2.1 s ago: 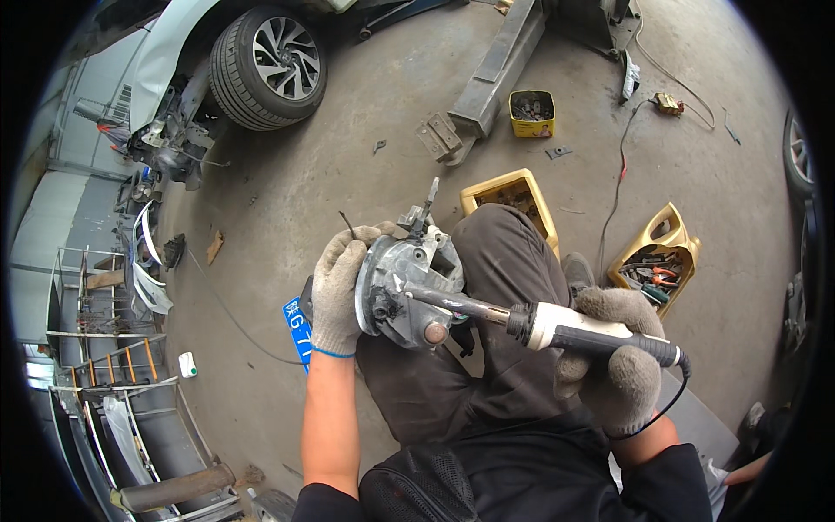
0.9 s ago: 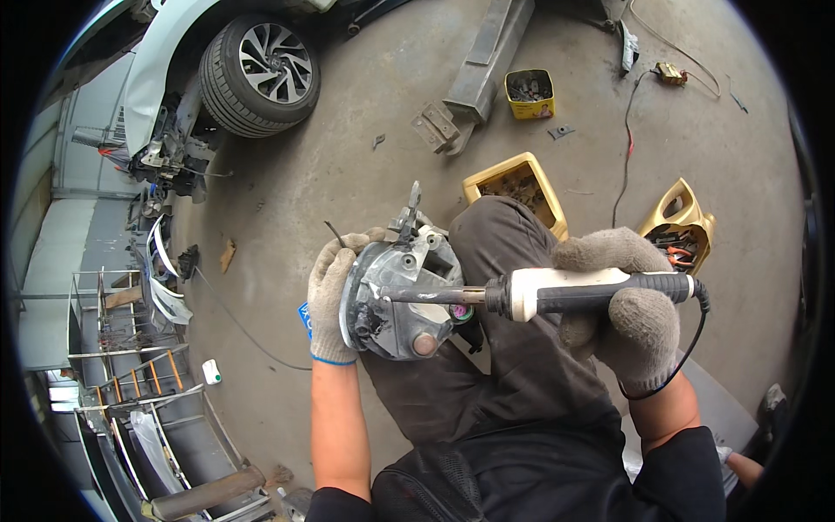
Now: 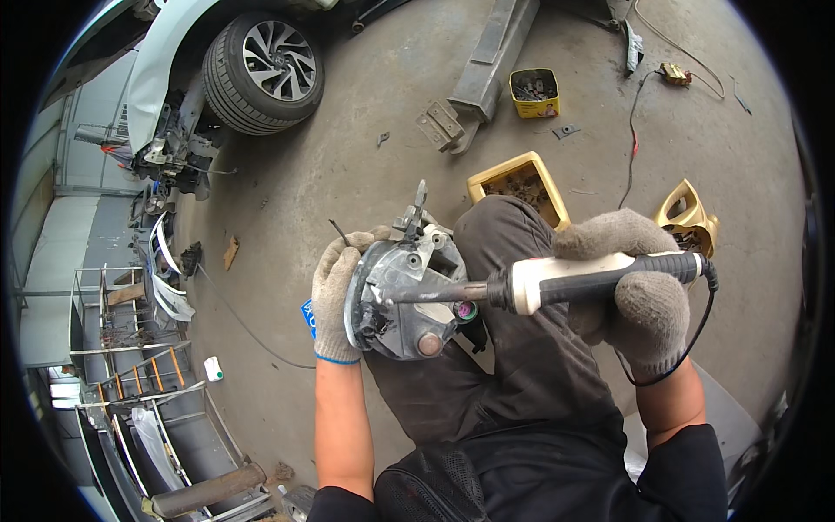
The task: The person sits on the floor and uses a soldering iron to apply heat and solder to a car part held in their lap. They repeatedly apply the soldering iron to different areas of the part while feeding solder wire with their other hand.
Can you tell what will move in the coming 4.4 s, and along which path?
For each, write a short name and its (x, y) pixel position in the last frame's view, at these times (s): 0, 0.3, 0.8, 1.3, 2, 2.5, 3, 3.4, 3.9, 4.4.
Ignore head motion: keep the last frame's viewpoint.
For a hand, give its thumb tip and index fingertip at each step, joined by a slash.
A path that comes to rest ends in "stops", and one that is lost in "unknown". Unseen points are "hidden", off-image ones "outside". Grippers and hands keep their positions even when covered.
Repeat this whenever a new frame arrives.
white and black soldering iron: (535, 284) (524, 290) (519, 280) (523, 266) (526, 249) (523, 270) (526, 280) (530, 258) (519, 256) (524, 279)
right hand: (620, 282)/(561, 228) (610, 294)/(558, 244) (611, 277)/(554, 223) (612, 250)/(552, 206) (613, 216)/(546, 189) (614, 255)/(546, 225) (610, 272)/(555, 238) (620, 239)/(555, 215) (609, 232)/(544, 198) (621, 270)/(556, 244)

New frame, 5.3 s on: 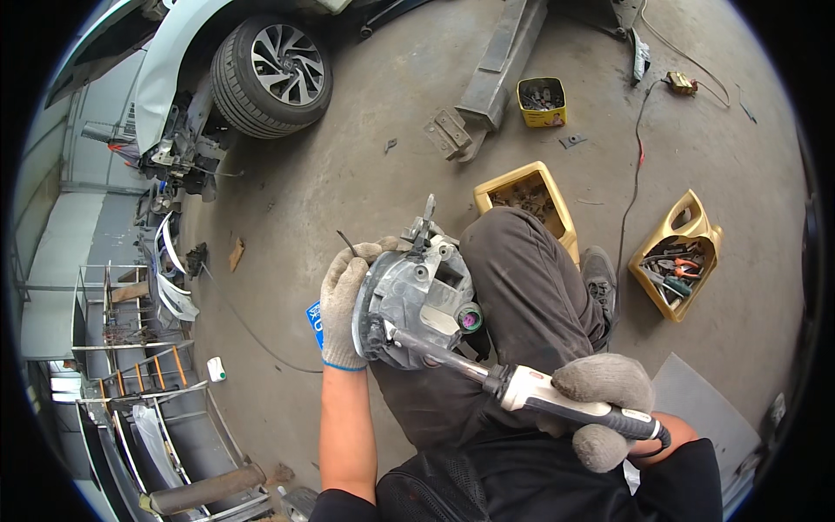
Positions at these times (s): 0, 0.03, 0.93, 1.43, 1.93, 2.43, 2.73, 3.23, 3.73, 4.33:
white and black soldering iron: (524, 389) (524, 389) (531, 382) (621, 327) (623, 336) (585, 378) (566, 375) (555, 362) (558, 342) (557, 338)
thin black welding rod: (347, 243) (347, 243) (349, 242) (312, 317) (388, 361) (394, 358) (393, 353) stops
left hand: (361, 259)/(377, 248) (361, 259)/(377, 248) (362, 258)/(379, 247) (329, 339)/(335, 317) (359, 391)/(362, 366) (374, 382)/(386, 370) (372, 379)/(392, 373) (367, 379)/(384, 370) stops
right hand: (590, 421)/(552, 381) (586, 415)/(551, 381) (590, 434)/(558, 370) (658, 422)/(664, 322) (664, 439)/(680, 324) (637, 467)/(639, 386) (625, 449)/(615, 375) (624, 425)/(602, 351) (629, 390)/(615, 314) (630, 378)/(606, 309)

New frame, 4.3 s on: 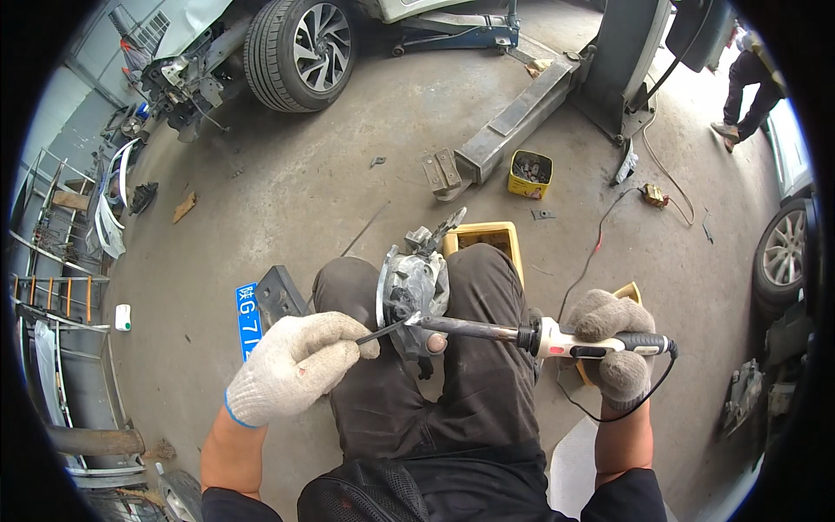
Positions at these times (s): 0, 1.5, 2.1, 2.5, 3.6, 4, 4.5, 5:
white and black soldering iron: (548, 338) (545, 329) (549, 331) (542, 331) (539, 325) (536, 319) (542, 312) (553, 320)
left hand: (351, 352)/(369, 352) (350, 352)/(366, 352) (356, 351)/(360, 342) (361, 351)/(375, 356) (357, 353)/(367, 348) (359, 353)/(366, 340) (347, 360)/(361, 341) (364, 351)/(370, 333)
right hand: (609, 365)/(584, 325) (601, 359)/(580, 317) (602, 358)/(580, 318) (598, 357)/(573, 322) (589, 344)/(573, 309) (595, 330)/(577, 306) (602, 321)/(584, 298) (616, 336)/(586, 306)

